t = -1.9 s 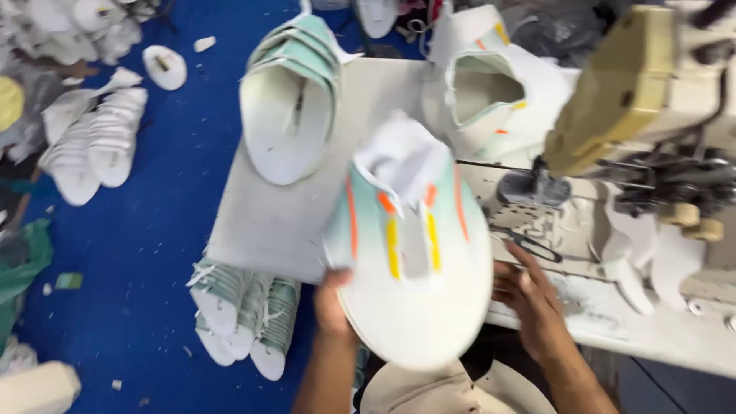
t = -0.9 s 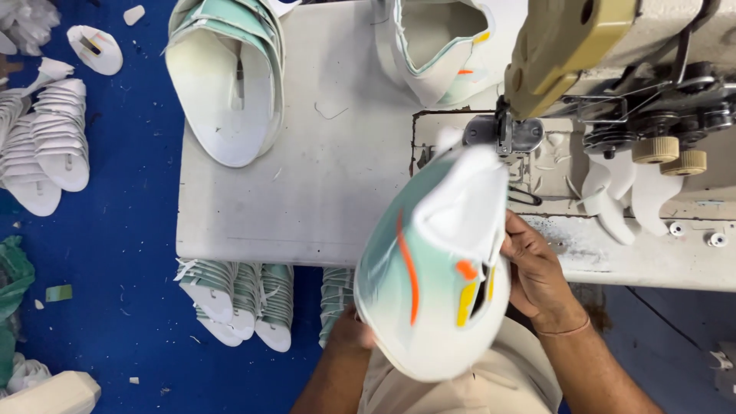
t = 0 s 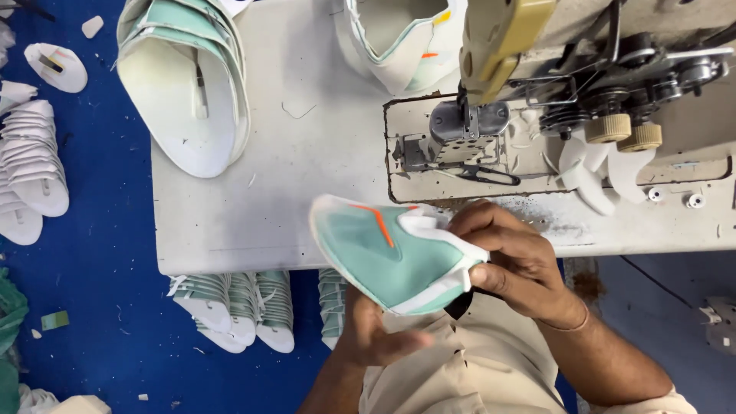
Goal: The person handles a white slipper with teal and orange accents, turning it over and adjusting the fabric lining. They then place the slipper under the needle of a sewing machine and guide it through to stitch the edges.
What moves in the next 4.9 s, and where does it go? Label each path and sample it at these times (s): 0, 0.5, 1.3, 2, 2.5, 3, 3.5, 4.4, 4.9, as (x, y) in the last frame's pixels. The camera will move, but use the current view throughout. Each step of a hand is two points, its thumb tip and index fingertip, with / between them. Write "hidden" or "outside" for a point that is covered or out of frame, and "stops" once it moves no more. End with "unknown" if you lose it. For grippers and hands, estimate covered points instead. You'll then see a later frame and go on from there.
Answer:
white and teal shoe upper: (391, 255) (376, 256) (352, 258) (364, 233) (416, 271) (418, 275) (411, 275) (418, 276) (423, 276)
left hand: (425, 339)/(424, 263) (410, 317)/(387, 244) (425, 306)/(425, 272) (362, 314)/(375, 255) (390, 296)/(419, 232) (417, 320)/(439, 259) (415, 321)/(430, 249) (437, 332)/(461, 298) (407, 324)/(450, 283)
right hand: (472, 276)/(455, 262) (481, 275)/(462, 265) (463, 262)/(451, 252) (472, 276)/(421, 225) (461, 235)/(439, 242) (445, 229)/(443, 236) (439, 230)/(429, 235) (443, 202)/(439, 210) (440, 197)/(438, 205)

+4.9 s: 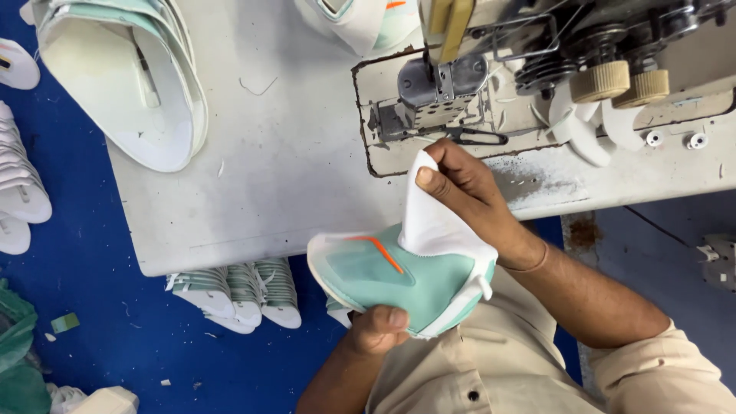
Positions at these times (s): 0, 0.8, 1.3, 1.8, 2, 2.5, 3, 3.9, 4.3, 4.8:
white and teal shoe upper: (412, 262) (397, 253) (402, 259) (409, 258) (389, 278) (398, 229) (412, 207) (420, 230) (421, 236) (418, 231)
left hand: (399, 315)/(444, 263) (372, 306)/(386, 226) (379, 307)/(397, 227) (369, 301)/(402, 227) (359, 302)/(390, 216) (338, 278)/(368, 197) (389, 267)/(402, 213) (376, 273)/(401, 210) stops
right hand: (422, 175)/(422, 183) (429, 171)/(445, 133) (428, 165)/(422, 121) (402, 164)/(420, 131) (440, 189)/(448, 115) (445, 233)/(423, 197) (467, 180)/(447, 173) (462, 169)/(443, 161) (454, 182)/(438, 164) (478, 223)/(487, 213)

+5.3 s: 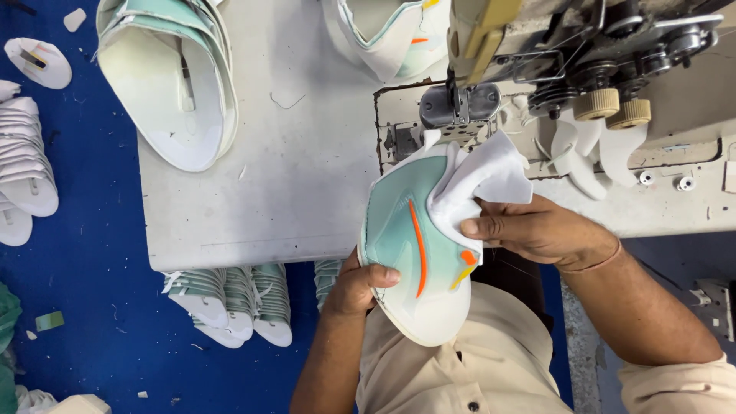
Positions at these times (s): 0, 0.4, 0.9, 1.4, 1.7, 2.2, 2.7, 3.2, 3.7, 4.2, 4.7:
white and teal shoe upper: (428, 239) (433, 214) (405, 225) (383, 207) (387, 225) (403, 235) (410, 211) (418, 207) (413, 204) (371, 207) (399, 190)
left hand: (389, 276)/(412, 220) (348, 251)/(393, 205) (402, 293)/(404, 220) (409, 291)/(409, 266) (405, 303)/(407, 239) (414, 277)/(402, 218) (432, 245)/(424, 219) (434, 248)/(432, 225) (441, 230)/(430, 209) (420, 238)/(412, 213) (397, 238)/(404, 199)
right hand: (470, 226)/(445, 206) (517, 298)/(478, 253) (549, 277)/(501, 223) (575, 263)/(517, 193) (594, 285)/(459, 210) (501, 252)/(453, 221) (467, 229)/(464, 187) (468, 240)/(462, 188) (478, 236)/(470, 189) (506, 300)/(493, 227) (475, 228)/(477, 210)

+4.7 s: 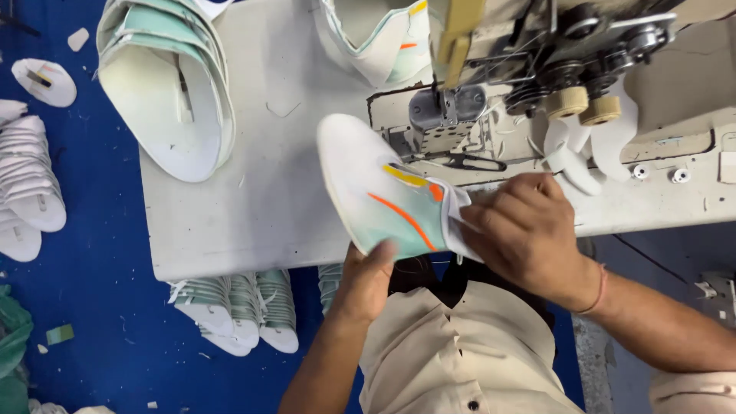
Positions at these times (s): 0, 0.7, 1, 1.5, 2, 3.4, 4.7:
white and teal shoe upper: (389, 198) (377, 183) (386, 192) (402, 225) (325, 197) (418, 246) (421, 246)
left hand: (389, 244)/(396, 206) (406, 285)/(409, 253) (407, 282)/(408, 246) (435, 292)/(433, 267) (387, 232)/(379, 216) (357, 228)/(383, 202) (378, 296)/(416, 223)
right hand: (464, 232)/(465, 214) (476, 252)/(444, 247) (474, 248)/(461, 253) (462, 232)/(455, 224) (426, 256)/(417, 205) (458, 290)/(414, 263) (477, 277)/(466, 257)

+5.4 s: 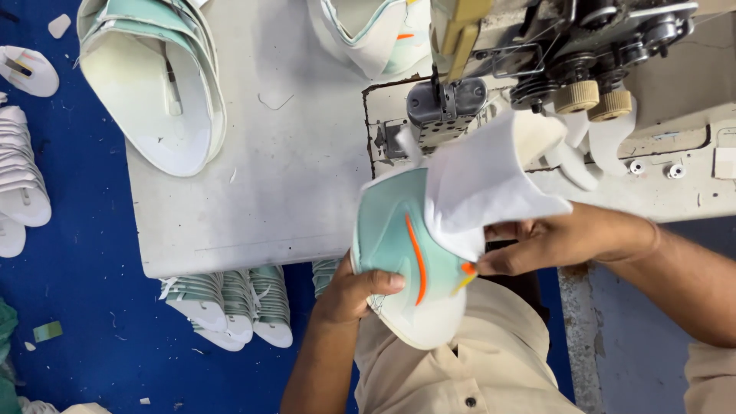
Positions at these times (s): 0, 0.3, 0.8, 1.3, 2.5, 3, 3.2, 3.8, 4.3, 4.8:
white and teal shoe upper: (431, 236) (428, 223) (406, 201) (427, 214) (419, 237) (384, 227) (291, 267) (261, 314) (251, 321) (291, 295)
left hand: (394, 282)/(411, 228) (401, 288)/(401, 224) (412, 259)/(374, 211) (429, 269)/(423, 220) (412, 292)/(406, 221) (407, 302)/(392, 244) (395, 331)/(411, 336) (411, 313)/(413, 324) (409, 329)/(412, 337) (398, 311)/(389, 301)
right hand: (485, 274)/(469, 243) (484, 259)/(468, 233) (453, 236)/(471, 239) (445, 245)/(447, 218) (457, 248)/(450, 231) (484, 303)/(472, 278) (475, 334)/(468, 323) (488, 298)/(499, 302) (488, 313)/(508, 308) (481, 306)/(507, 311)

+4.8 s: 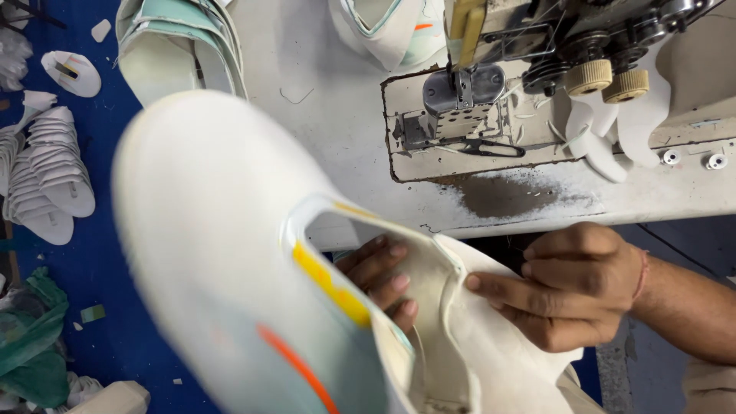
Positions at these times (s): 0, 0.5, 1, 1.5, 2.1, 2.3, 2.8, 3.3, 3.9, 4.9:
white and teal shoe upper: (305, 276) (340, 262) (327, 263) (354, 221) (409, 198) (382, 203) (388, 206) (386, 243) (376, 254) (390, 231)
left hand: (410, 297)/(400, 285) (406, 310)/(413, 307) (425, 308)/(423, 277) (419, 296)/(411, 246) (408, 230)/(398, 186) (401, 217)/(379, 184) (430, 222)/(421, 193) (402, 213)/(410, 186) (333, 201)/(394, 196) (378, 158)/(425, 143)
right hand: (491, 290)/(519, 296) (473, 298)/(455, 301) (461, 302)/(489, 315) (502, 329)/(480, 264) (491, 223)/(473, 185) (468, 264)/(464, 235) (495, 217)/(486, 192) (431, 269)/(406, 253) (487, 229)/(460, 223) (468, 263)/(449, 252)

